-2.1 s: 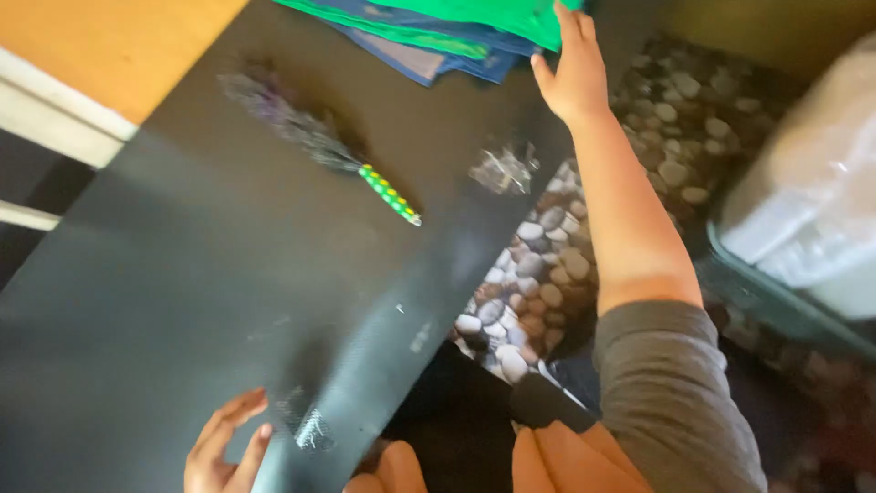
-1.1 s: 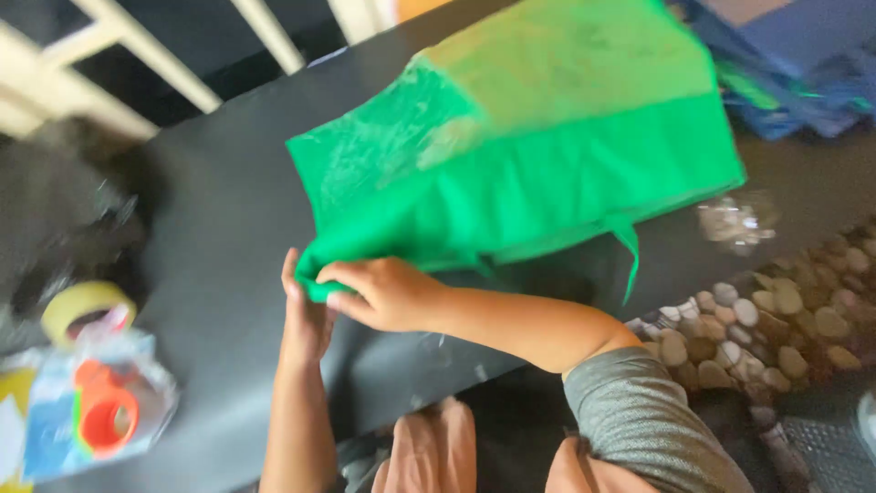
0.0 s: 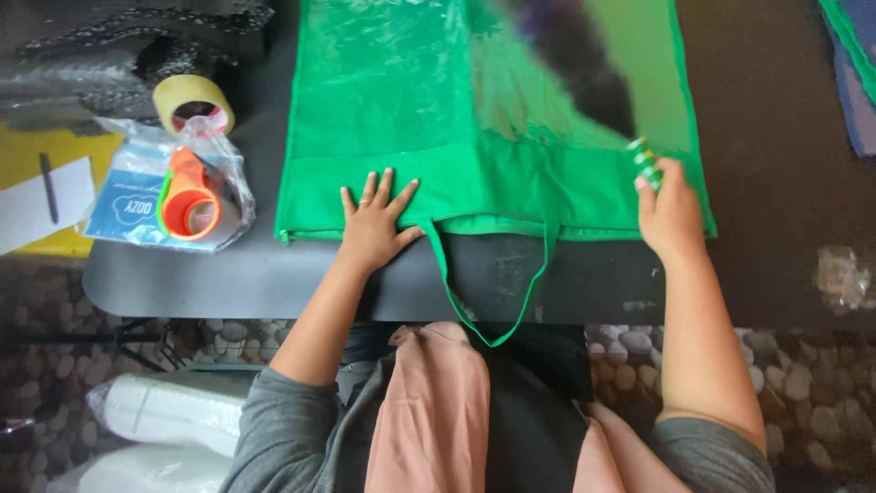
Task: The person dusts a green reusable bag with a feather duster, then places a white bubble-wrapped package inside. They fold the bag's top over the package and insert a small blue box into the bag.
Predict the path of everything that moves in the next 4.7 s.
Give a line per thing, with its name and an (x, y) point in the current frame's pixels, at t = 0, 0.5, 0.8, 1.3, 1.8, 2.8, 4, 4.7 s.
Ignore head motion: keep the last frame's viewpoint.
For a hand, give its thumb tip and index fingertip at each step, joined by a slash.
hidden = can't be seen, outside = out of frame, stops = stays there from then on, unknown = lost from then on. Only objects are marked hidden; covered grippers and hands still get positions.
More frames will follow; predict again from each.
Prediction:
feather duster with green handle: (595, 85) (624, 73) (499, 90) (462, 29) (466, 32) (554, 84) (575, 77) (701, 99)
left hand: (423, 231)/(416, 181) (436, 230)/(425, 175) (435, 240)/(443, 191) (490, 208)/(485, 196) (486, 269)/(525, 227) (487, 232)/(502, 214) (488, 218)/(500, 190) (485, 216)/(496, 190)
right hand: (643, 181)/(659, 165) (674, 150)/(691, 140) (594, 162)/(587, 131) (537, 86)/(535, 65) (550, 94)/(548, 84) (658, 119)/(657, 107) (656, 119)/(652, 111) (738, 173)/(741, 169)

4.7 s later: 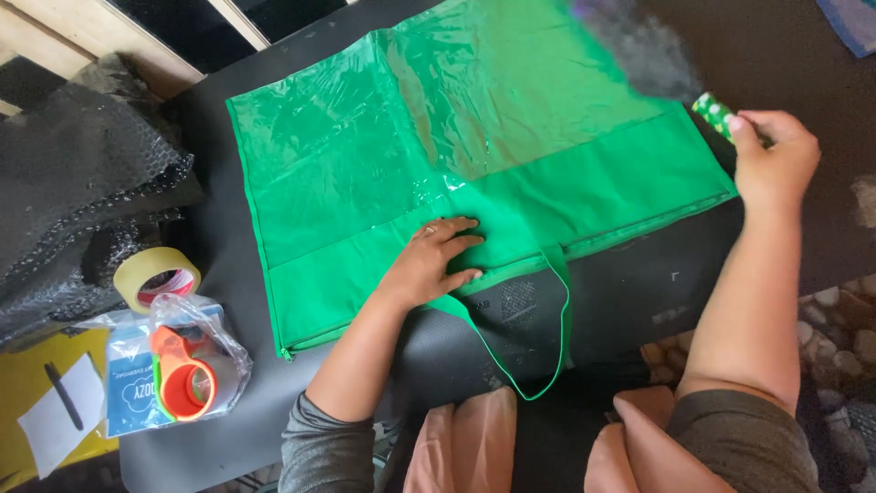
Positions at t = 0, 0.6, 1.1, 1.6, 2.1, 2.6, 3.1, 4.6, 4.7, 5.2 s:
green bag with clear window: (458, 151) (458, 151) (458, 151) (459, 150) (424, 150) (436, 101) (442, 130) (431, 133) stops
feather duster with green handle: (664, 66) (675, 65) (590, 130) (784, 83) (784, 83) (784, 83) (784, 83) (390, 108) (393, 82) (379, 149)
left hand: (481, 274)/(482, 242) (482, 270)/(484, 238) (480, 269)/(483, 236) (511, 281)/(506, 225) (537, 197)/(517, 235) (282, 270)/(297, 227) (371, 254)/(384, 243) (526, 269)/(512, 249) (524, 259)/(515, 247) (517, 249)/(520, 248)
right hand: (736, 118)/(738, 113) (739, 130)/(741, 127) (709, 170)/(707, 165) (670, 184)/(709, 170) (519, 374)/(495, 358) (554, 248)/(601, 166) (581, 207)/(595, 167) (484, 121)/(476, 107) (480, 127)/(465, 101) (490, 115)/(487, 113)

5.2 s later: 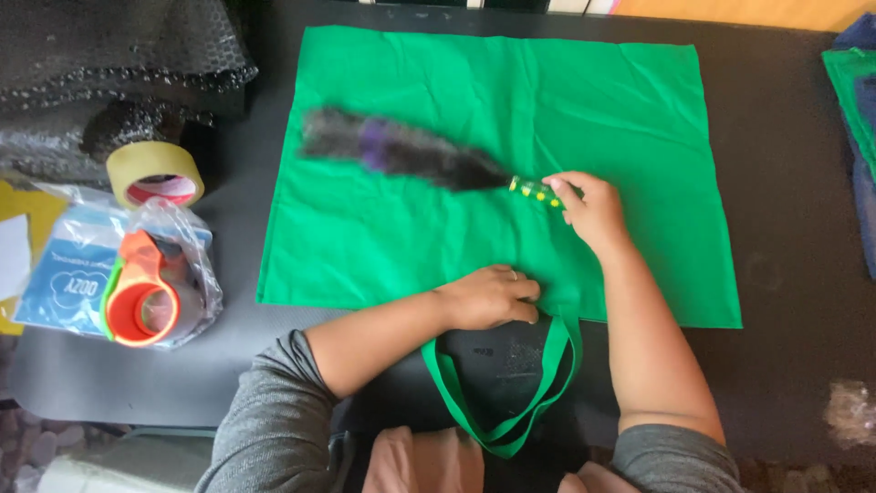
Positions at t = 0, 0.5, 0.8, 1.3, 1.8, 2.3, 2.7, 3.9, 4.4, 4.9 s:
feather duster with green handle: (445, 164) (415, 214) (472, 137) (590, 116) (595, 116) (543, 195) (600, 145) (734, 153) (693, 169) (799, 199)
left hand: (532, 319)/(532, 317) (527, 309)/(532, 308) (522, 312)/(562, 302) (523, 318)/(552, 294) (521, 319)/(550, 294) (520, 320)/(548, 293) (517, 318)/(546, 291) (517, 319)/(546, 293) (519, 320)/(547, 293) (532, 327)/(553, 288)
right hand: (552, 180)/(549, 177) (527, 220)/(528, 196) (568, 192)/(569, 176) (667, 183)/(666, 171) (669, 181)/(666, 172) (657, 209)/(646, 203) (709, 216)/(702, 199) (781, 224)/(778, 226) (763, 234)/(763, 239) (688, 256)/(724, 257)

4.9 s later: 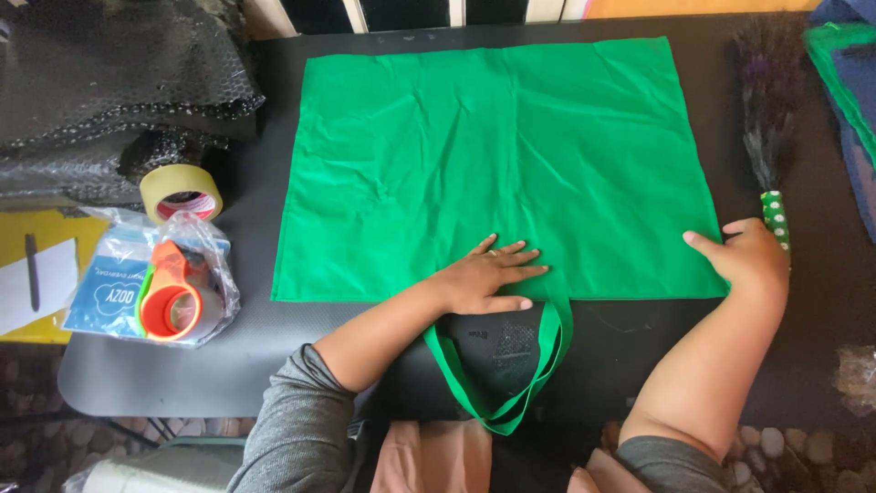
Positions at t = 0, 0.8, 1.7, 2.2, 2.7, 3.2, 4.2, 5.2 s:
green bag with clear window: (495, 171) (476, 172) (479, 154) (488, 148) (518, 266) stops
left hand: (527, 306)/(547, 270) (514, 218)/(544, 202) (371, 238)/(389, 238) (347, 268)/(311, 281) (470, 299)/(444, 261) (433, 302)/(403, 259) (225, 485)/outside outside
right hand: (686, 234)/(725, 234) (503, 294)/(503, 264) outside/(546, 485) unknown

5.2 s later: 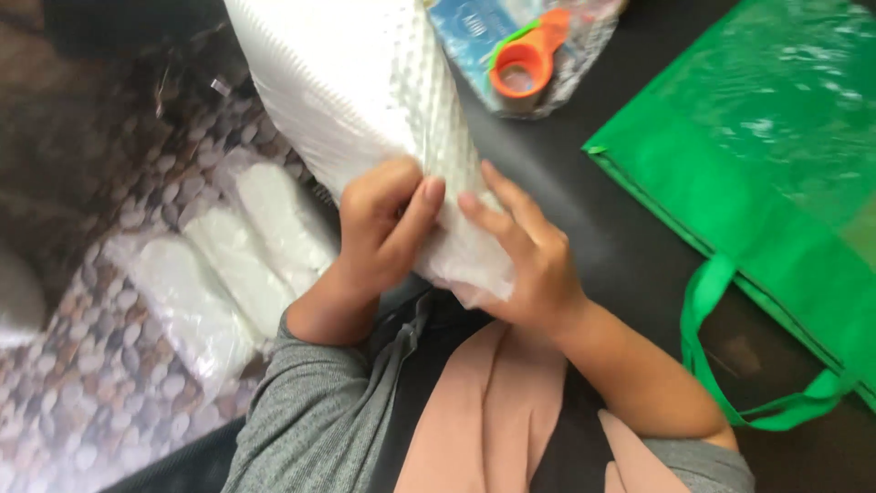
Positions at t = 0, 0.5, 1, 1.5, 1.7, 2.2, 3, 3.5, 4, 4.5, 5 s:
white plastic-wrapped package: (376, 116) (508, 147) (583, 140) outside outside outside stops
left hand: (431, 184)/(396, 224) (316, 106)/(315, 127) (303, 131)/(310, 98) (751, 58)/(731, 11) (736, 53)/(716, 58) (681, 64)/(681, 51) (684, 88)/(676, 88) (670, 84)/(669, 82) (668, 77)/(655, 58) stops
right hand: (452, 287)/(468, 205) (601, 327)/(646, 303) (716, 382)/(797, 348) outside outside outside outside outside outside outside outside

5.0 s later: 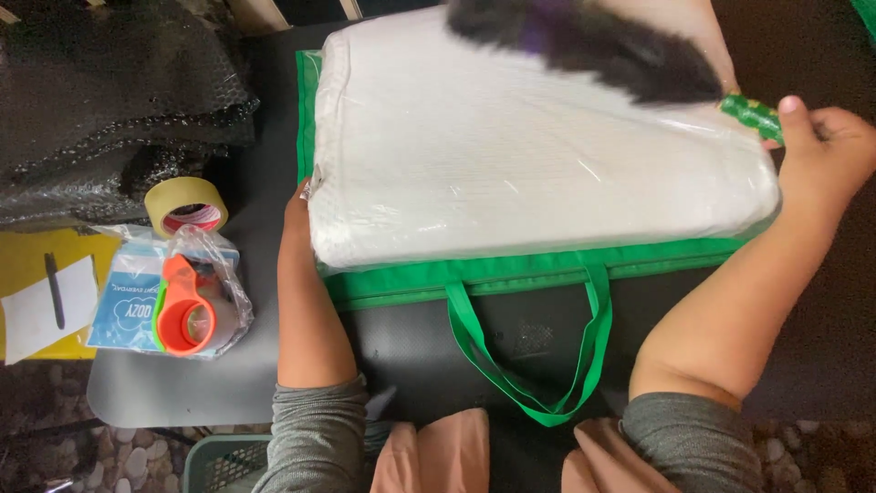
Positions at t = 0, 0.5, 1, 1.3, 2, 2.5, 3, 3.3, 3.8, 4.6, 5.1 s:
feather duster with green handle: (646, 62) (615, 109) (666, 113) (757, 45) (705, 57) (789, 30) outside outside outside (515, 7) (371, 84)
left hand: (324, 186)/(315, 179) (320, 186)/(315, 180) (316, 185)/(316, 181) (317, 182)/(320, 179) (317, 176)/(325, 175) (320, 174)/(322, 168) (331, 177)/(326, 168) (286, 158)/(309, 157) (315, 159)/(318, 140) (223, 186)/(232, 161) (216, 192)/(231, 172)
right hand: (782, 102)/(778, 127) (768, 117)/(766, 137) (805, 129)/(806, 166) (841, 105)/(827, 147) (824, 116)/(816, 151) (875, 100)/(851, 135) outside/(750, 4) (751, 8)/(749, 18) (706, 6)/(700, 17) (607, 96)/(612, 74) (446, 149)/(443, 132)

